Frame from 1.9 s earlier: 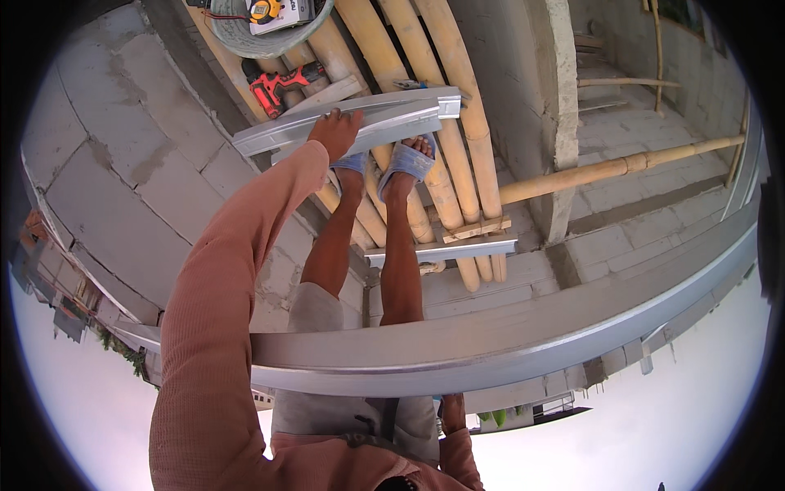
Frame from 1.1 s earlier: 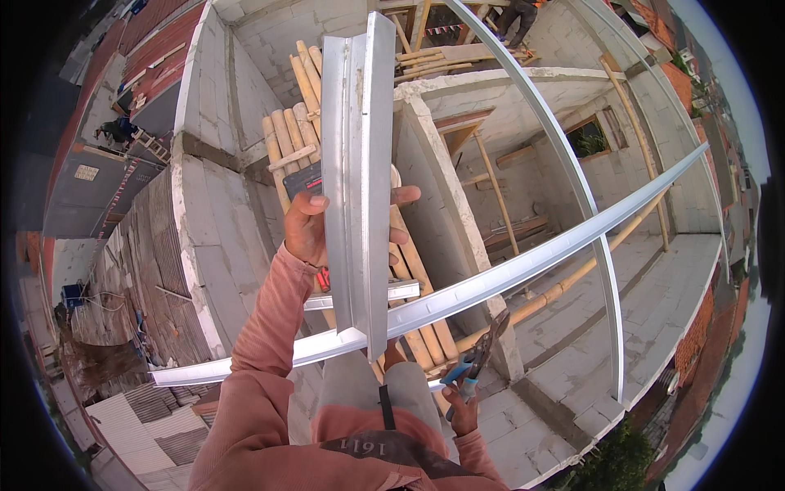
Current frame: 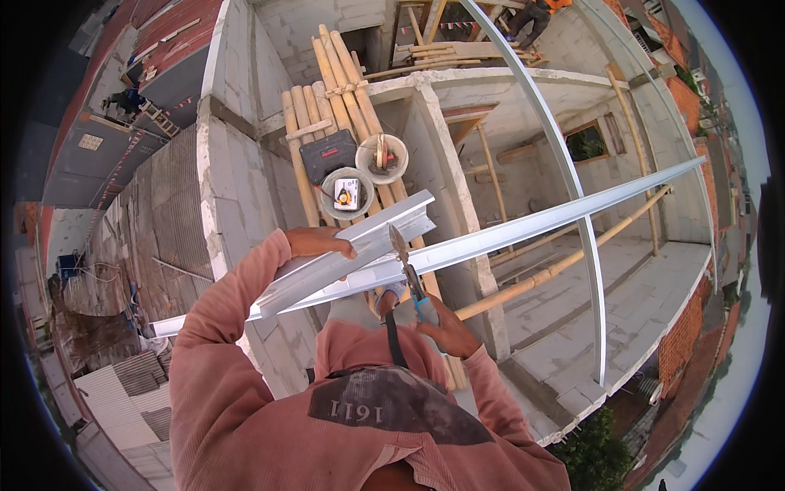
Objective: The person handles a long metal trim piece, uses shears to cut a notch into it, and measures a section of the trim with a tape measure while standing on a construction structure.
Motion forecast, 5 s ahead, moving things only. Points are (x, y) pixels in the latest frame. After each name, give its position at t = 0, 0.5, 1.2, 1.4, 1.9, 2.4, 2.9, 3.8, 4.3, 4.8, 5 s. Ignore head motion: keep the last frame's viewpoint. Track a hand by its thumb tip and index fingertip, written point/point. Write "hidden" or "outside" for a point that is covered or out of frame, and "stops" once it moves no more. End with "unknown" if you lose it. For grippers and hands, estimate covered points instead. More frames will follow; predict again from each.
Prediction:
short silver metal channel piece: (347, 252) (352, 264) (351, 271) (353, 278) (353, 287) (355, 300) (364, 297) (367, 297) (357, 291) (349, 294) (350, 284)
blue-handled metal shears: (413, 282) (418, 286) (414, 287) (418, 293) (415, 306) (414, 314) (421, 303) (424, 301) (412, 301) (405, 298) (408, 290)
left hand: (354, 255)/(351, 248) (357, 267)/(355, 257) (358, 274)/(355, 260) (362, 280)/(361, 260) (358, 296)/(366, 268) (363, 314)/(374, 279) (367, 308)/(378, 272) (376, 310)/(393, 270) (358, 303)/(375, 262) (355, 307)/(368, 267) (351, 301)/(366, 256)
right hand: (415, 327)/(417, 291) (421, 329)/(421, 298) (408, 330)/(426, 303) (413, 333)/(433, 316) (419, 345)/(435, 333) (413, 353)/(421, 340) (427, 340)/(434, 336) (431, 331)/(439, 327) (409, 322)/(423, 328) (408, 322)/(419, 319) (410, 316)/(421, 309)

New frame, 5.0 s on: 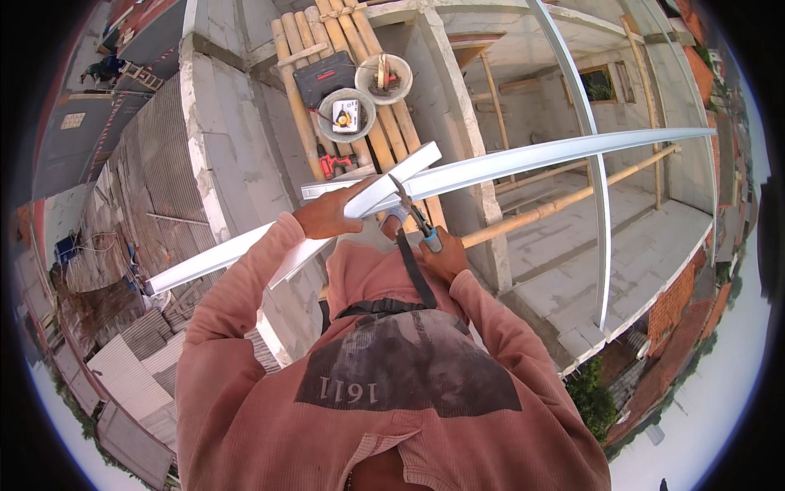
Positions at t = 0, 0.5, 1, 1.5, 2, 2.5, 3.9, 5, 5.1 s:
short silver metal channel piece: (356, 210) (342, 217) (343, 196) (293, 136) (327, 162) (334, 184) (330, 171) (348, 187) (350, 187)
blue-handled metal shears: (417, 216) (403, 219) (419, 221) (451, 213) (416, 208) (410, 213) (418, 207) (419, 218) (419, 217)
left hand: (357, 229)/(373, 179) (349, 230)/(360, 187) (341, 214)/(353, 168) (281, 135)/(301, 140) (330, 176)/(326, 158) (342, 200)/(333, 171) (324, 179)/(330, 163) (360, 201)/(345, 169) (360, 202)/(345, 170)
right hand: (420, 244)/(431, 237) (412, 246)/(421, 244) (440, 267)/(433, 228) (443, 260)/(445, 224) (423, 259)/(429, 227) (419, 260)/(423, 248) (425, 254)/(430, 233) (418, 258)/(421, 251) (417, 260)/(421, 250)

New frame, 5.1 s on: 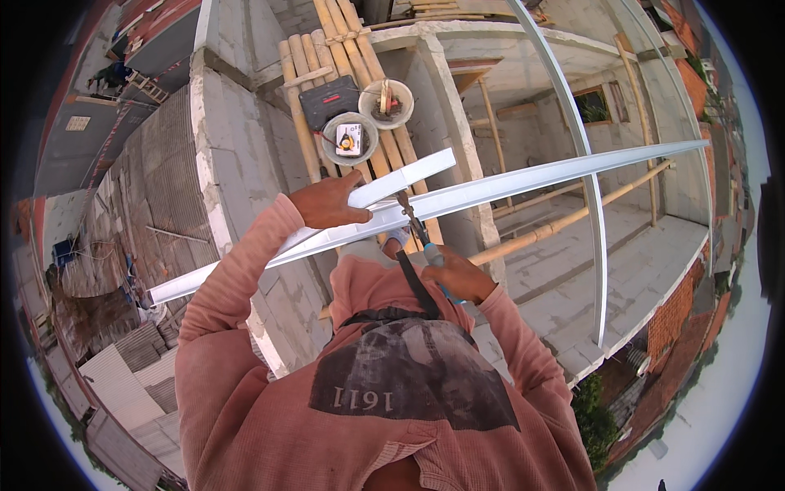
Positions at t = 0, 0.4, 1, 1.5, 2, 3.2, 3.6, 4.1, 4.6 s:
short silver metal channel piece: (358, 204) (358, 208) (294, 169) (329, 172) (351, 207) (369, 235) stops
blue-handled metal shears: (422, 234) (418, 235) (428, 256) (436, 241) (429, 242) (435, 258) (434, 257) (436, 259) (440, 272)
left hand: (367, 218)/(353, 188) (369, 221)/(356, 189) (277, 150)/(315, 149) (322, 173)/(334, 165) (363, 212)/(355, 190) (368, 250)/(372, 219) stops
right hand: (421, 275)/(424, 266) (419, 270)/(435, 262) (430, 295)/(439, 256) (444, 281)/(439, 268) (436, 281)/(438, 255) (430, 294)/(447, 275) (431, 292)/(458, 274) (433, 292)/(465, 276) (445, 297)/(443, 279)

